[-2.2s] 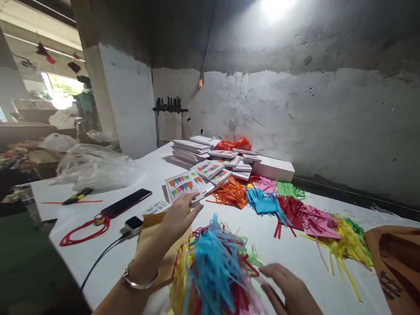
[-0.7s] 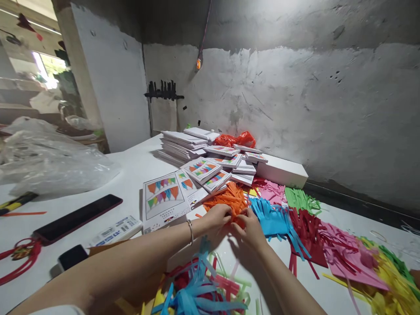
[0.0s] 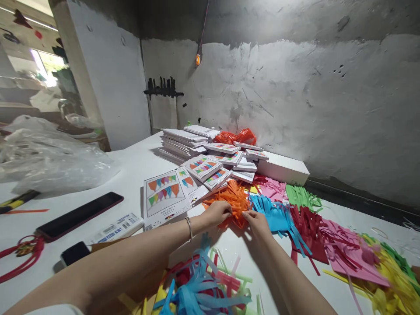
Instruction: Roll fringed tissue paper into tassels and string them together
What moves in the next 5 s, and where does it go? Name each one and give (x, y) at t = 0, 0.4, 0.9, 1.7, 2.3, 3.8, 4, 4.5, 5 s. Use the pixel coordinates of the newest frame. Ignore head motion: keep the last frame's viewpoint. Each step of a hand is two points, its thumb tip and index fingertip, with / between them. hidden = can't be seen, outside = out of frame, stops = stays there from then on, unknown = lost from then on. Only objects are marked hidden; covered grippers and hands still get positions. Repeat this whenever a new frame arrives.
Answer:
stack of orange fringed tissue sheets: (232, 199) (234, 200) (232, 197) (232, 197) (232, 197) (220, 170) (228, 180) (237, 193) (237, 193)
orange fringed tissue tassel sheet: hidden hidden hidden hidden hidden (282, 246) (299, 267) outside hidden
left hand: (234, 215)/(233, 212) (234, 215)/(233, 213) (235, 215)/(234, 213) (235, 214)/(232, 213) (237, 219)/(234, 217) (228, 145)/(226, 144) (248, 162)/(246, 159) outside unknown
right hand: (240, 212)/(240, 211) (251, 211)/(252, 208) (233, 216)/(235, 214) (238, 209)/(241, 212) (240, 210)/(241, 209) (319, 281)/(311, 280) outside outside unknown

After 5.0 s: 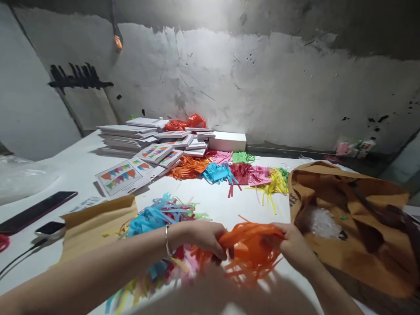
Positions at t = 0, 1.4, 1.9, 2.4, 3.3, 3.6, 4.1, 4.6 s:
orange fringed tissue tassel sheet: (246, 241) (248, 276) (244, 280) (241, 269) (241, 276) (242, 274) (234, 270) (239, 283)
left hand: (223, 259)/(227, 260) (234, 314)/(244, 291) (224, 285)/(231, 295) (224, 266)/(221, 279) (227, 280)/(228, 288) (226, 266)/(222, 278) (208, 262)/(214, 262) (235, 299)/(230, 298)
right hand: (262, 234)/(258, 240) outside/(256, 297) (259, 278)/(259, 291) (257, 267)/(250, 262) (259, 280)/(252, 285) (258, 267)/(261, 280) (252, 277)/(244, 284) (253, 288)/(243, 289)

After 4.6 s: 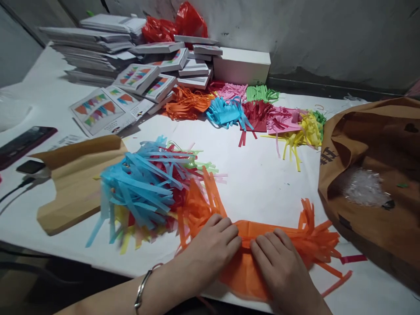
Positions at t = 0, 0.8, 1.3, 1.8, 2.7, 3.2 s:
left hand: (240, 249)/(235, 250) (231, 232)/(232, 239) (231, 249)/(231, 254) (229, 240)/(229, 247) (236, 245)/(236, 249) (240, 244)/(240, 245)
right hand: (264, 254)/(250, 247) (268, 240)/(265, 245) (273, 256)/(263, 252) (267, 239)/(268, 247) (257, 250)/(246, 251) (262, 245)/(251, 246)

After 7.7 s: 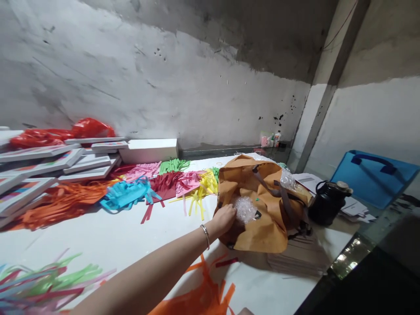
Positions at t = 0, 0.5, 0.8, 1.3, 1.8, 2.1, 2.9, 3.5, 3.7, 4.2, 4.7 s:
left hand: (241, 215)/(239, 210) (221, 254)/(217, 273) unknown

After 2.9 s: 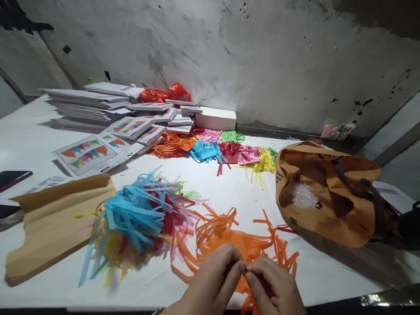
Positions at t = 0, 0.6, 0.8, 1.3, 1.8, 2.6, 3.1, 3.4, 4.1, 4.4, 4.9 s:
orange fringed tissue tassel sheet: (245, 270) (245, 263) (243, 265) (241, 269) (236, 269) (147, 183) stops
orange fringed tissue tassel sheet: (238, 242) (238, 242) (238, 242) (238, 242) (238, 242) (232, 247) (235, 262) (228, 260) (226, 255) (221, 258) (224, 267)
left hand: (242, 261)/(239, 276) (244, 256)/(242, 269) (244, 255)/(239, 267) (244, 261)/(239, 270) (222, 262)/(226, 271) (208, 276)/(218, 246) (224, 310)/(229, 290) (215, 260)/(216, 272) (209, 249)/(209, 257) (197, 251)/(213, 241) (209, 269)/(215, 274)
right hand: (249, 273)/(246, 288) (248, 265)/(242, 275) (247, 268)/(241, 273) (247, 270)/(241, 278) (244, 275)/(239, 281) (226, 300)/(226, 276) (240, 301)/(233, 295) (242, 267)/(237, 270) (234, 270)/(226, 263) (237, 272)/(229, 268) (239, 278)/(233, 271)

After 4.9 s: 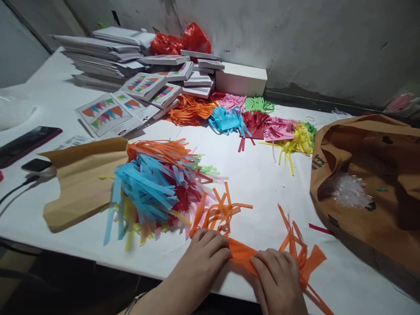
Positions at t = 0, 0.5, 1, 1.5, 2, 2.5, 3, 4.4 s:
left hand: (225, 254)/(232, 260) (225, 253)/(225, 262) (227, 237)/(225, 241) (194, 217)/(197, 217) (235, 257)/(233, 264) (228, 245)/(226, 253) (235, 259)/(237, 263) (236, 251)/(234, 260)
right hand: (258, 270)/(252, 260) (255, 280)/(251, 274) (265, 254)/(264, 259) (249, 264)/(244, 262) (251, 267)/(245, 263) (266, 257)/(263, 262) (245, 267)/(239, 260) (251, 264)/(244, 258)

